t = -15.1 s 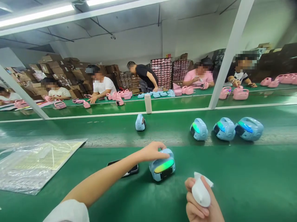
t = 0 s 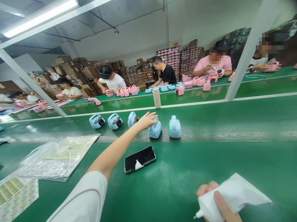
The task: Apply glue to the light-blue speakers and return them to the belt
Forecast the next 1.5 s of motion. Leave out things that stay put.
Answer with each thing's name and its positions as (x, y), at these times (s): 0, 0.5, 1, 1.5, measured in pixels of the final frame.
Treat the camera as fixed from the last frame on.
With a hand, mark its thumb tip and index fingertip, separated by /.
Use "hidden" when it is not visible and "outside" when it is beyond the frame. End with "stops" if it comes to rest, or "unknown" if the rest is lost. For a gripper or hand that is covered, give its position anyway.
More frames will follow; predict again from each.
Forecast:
light-blue speaker: (155, 129) (174, 169) (183, 183) (183, 183)
light-blue speaker: (174, 128) (174, 128) (172, 127) (168, 137)
left hand: (153, 123)/(157, 119) (171, 157)/(167, 157) (169, 125)/(178, 124) (172, 136)/(171, 134)

